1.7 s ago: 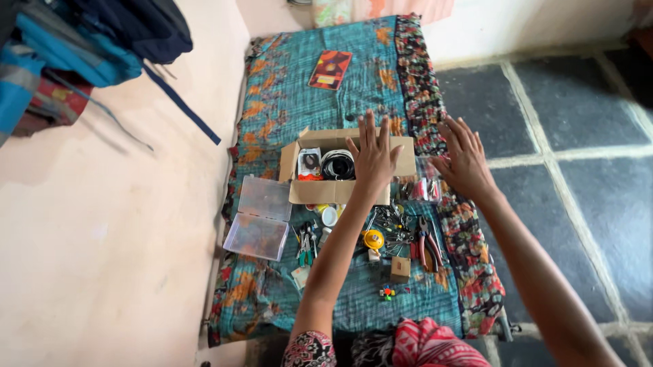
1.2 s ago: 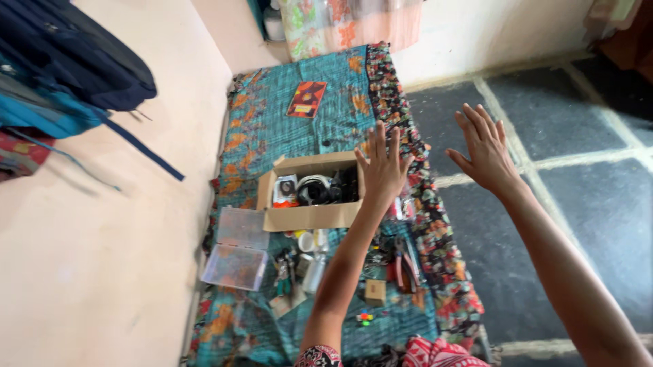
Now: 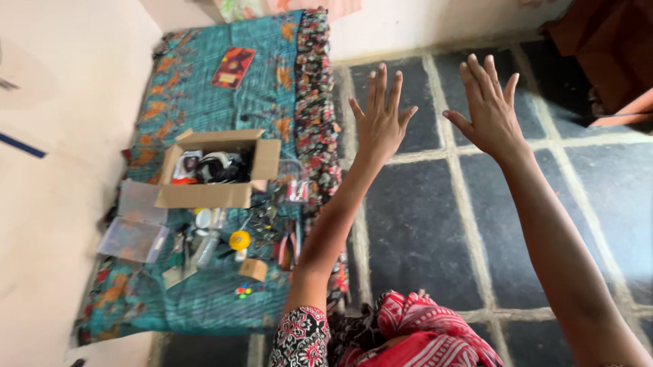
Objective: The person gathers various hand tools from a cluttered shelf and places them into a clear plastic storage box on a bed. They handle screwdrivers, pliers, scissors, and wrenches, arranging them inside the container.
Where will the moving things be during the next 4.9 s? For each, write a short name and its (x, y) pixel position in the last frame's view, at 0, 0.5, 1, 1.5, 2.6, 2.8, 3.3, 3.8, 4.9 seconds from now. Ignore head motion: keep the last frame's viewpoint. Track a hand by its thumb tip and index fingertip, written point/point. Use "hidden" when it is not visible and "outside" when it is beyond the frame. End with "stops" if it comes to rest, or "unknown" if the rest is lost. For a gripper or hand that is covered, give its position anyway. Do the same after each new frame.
left hand: (417, 103)/(400, 68) (555, 47)/(555, 2) outside outside outside outside outside outside outside
right hand: (443, 112)/(466, 62) (575, 56)/(619, 3) outside outside outside outside outside outside outside

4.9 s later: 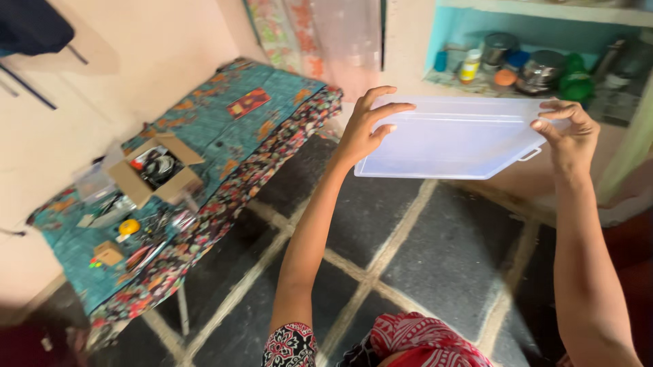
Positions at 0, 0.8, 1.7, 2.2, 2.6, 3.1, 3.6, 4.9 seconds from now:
large clear plastic storage box: (454, 138) (281, 115) (145, 111) (36, 127) outside outside outside outside
left hand: (390, 130)/(410, 108) (230, 126)/(229, 110) (106, 153)/(109, 140) (38, 195)/(56, 181) (23, 184)/(19, 172) outside outside outside
right hand: (530, 127)/(544, 123) (332, 86)/(340, 84) (174, 77)/(186, 71) (43, 93)/(61, 89) outside/(9, 95) outside (16, 87)/(16, 82) (46, 134)/(66, 130)

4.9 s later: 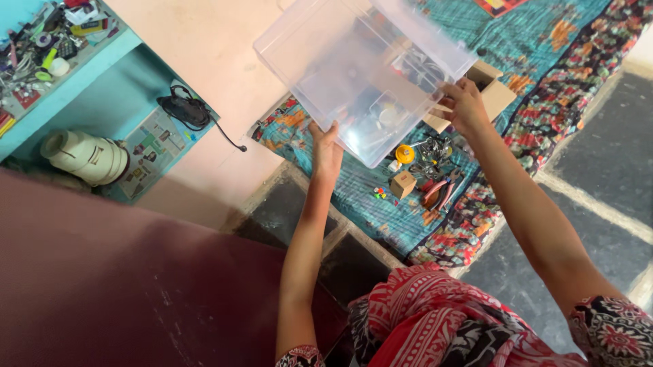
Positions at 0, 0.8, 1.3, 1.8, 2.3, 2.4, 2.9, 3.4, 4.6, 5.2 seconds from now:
large clear plastic storage box: (367, 82) (374, 62) (378, 46) (403, 74) (386, 107) (393, 105) (421, 103) (431, 99) (437, 109) (437, 109)
green-handled wire cutter: hidden hidden (328, 116) (328, 116) (328, 116) (328, 116) (328, 116) (328, 116) (328, 116) (350, 126)
small silver wrench: hidden hidden hidden hidden hidden hidden (333, 48) (333, 48) (333, 48) (341, 80)
left hand: (335, 121)/(322, 109) (284, 82)/(275, 82) (288, 60)/(292, 47) (320, 49)/(325, 41) (326, 75)/(333, 70) (331, 74)/(336, 69) (360, 74)/(363, 72) (372, 71)/(374, 71) (339, 115)/(341, 113) (349, 132)/(347, 129)
right hand: (445, 86)/(450, 79) (430, 74)/(441, 48) (422, 54)/(438, 26) (427, 69)/(448, 61) (390, 111)/(421, 98) (396, 108)/(429, 92) (428, 108)/(452, 91) (416, 115)/(426, 104) (355, 106)/(357, 103) (348, 135)/(359, 131)

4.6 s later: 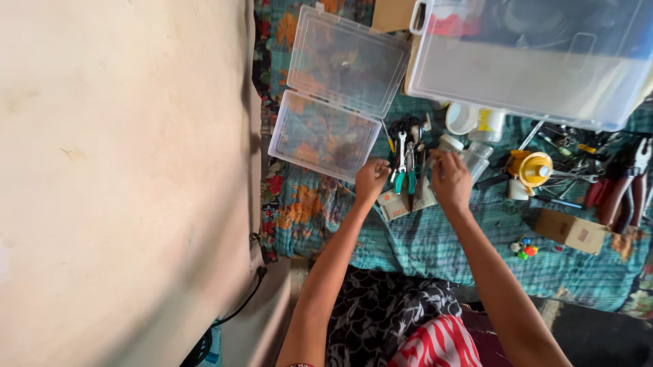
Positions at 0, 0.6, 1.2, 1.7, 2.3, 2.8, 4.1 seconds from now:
green-handled wire cutter: (405, 171) (412, 169) (479, 59) (427, 59) stops
small silver wrench: (401, 151) (403, 155) (403, 102) (422, 50) (462, 44) (446, 57) (449, 67)
large black-handled scissors: (415, 148) (415, 148) (415, 148) (415, 148) (415, 148) (415, 148) (437, 151)
left hand: (390, 167)/(387, 161) (406, 169)/(399, 165) (393, 137)/(395, 135) (409, 100)/(409, 98) (442, 87)/(437, 81) (401, 117)/(399, 117) (407, 174)/(402, 145)
right hand: (435, 162)/(433, 155) (414, 178)/(424, 162) (474, 85)/(489, 58) (431, 62)/(440, 42) (454, 57)/(459, 48) (446, 72)/(452, 64) (450, 173)/(458, 167)

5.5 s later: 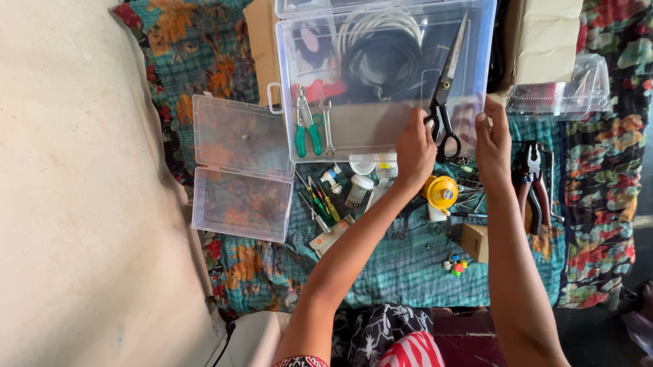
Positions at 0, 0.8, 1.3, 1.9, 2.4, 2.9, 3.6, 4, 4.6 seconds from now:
large black-handled scissors: (444, 90) (393, 47) (379, 42) (338, 54) stops
green screwdriver with yellow collar: (318, 204) (318, 204) (318, 204) (318, 204) (318, 204) (318, 204) (337, 237) (391, 124) (354, 121)
small dark green screwdriver: (311, 209) hidden hidden hidden hidden (320, 195) (292, 215) (295, 172) (321, 142)
left hand: (429, 125)/(426, 116) (356, 52)/(354, 42) (344, 78)/(366, 56) (324, 120)/(332, 101) (307, 218)/(307, 206) (323, 209)/(316, 206) (296, 224)/(299, 224) (294, 184)/(292, 182) (324, 153)/(317, 155)
right hand: (481, 115)/(478, 100) (467, 126)/(476, 93) (416, 139)/(426, 98) (431, 122)/(438, 106) (335, 219)/(332, 212) (329, 216)/(333, 204) (354, 244)/(355, 236) (386, 156)/(381, 144) (342, 145)/(358, 142)

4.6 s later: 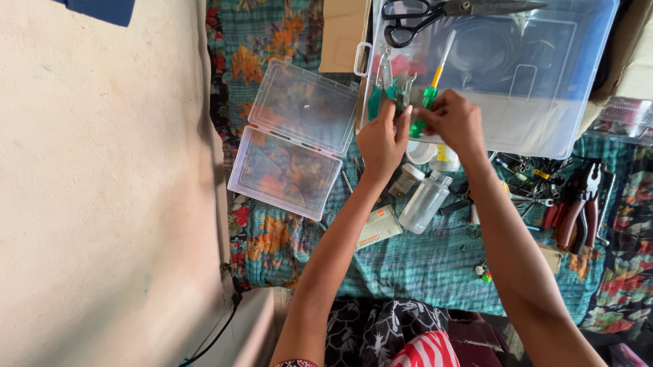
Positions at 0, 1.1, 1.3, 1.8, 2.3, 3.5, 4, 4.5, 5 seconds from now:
green screwdriver with yellow collar: (431, 90) (403, 85) (402, 87) (430, 89) (421, 83) (430, 83) stops
small dark green screwdriver: (399, 102) (417, 101) (430, 99) (435, 100) (433, 96) (440, 101) stops
small yellow screwdriver: hidden hidden hidden hidden hidden (374, 164) (411, 179) (451, 116) (473, 67)
clear tester screwdriver: (347, 182) (347, 182) (347, 182) (347, 182) (347, 182) (360, 179) (370, 188) (389, 177) (414, 158)
left hand: (410, 109)/(400, 111) (415, 115)/(403, 109) (422, 120)/(407, 105) (420, 127)/(413, 103) (412, 121)/(409, 107) (367, 193)/(365, 184) (373, 197)/(364, 183) (396, 186)/(390, 168) (419, 172)/(414, 151)
right hand: (417, 111)/(431, 111) (426, 99)/(420, 97) (431, 97)/(428, 96) (430, 102)/(436, 98) (426, 103)/(438, 105) (373, 182)/(370, 175) (399, 177)/(415, 172) (440, 114)/(456, 99) (456, 86)/(460, 57)

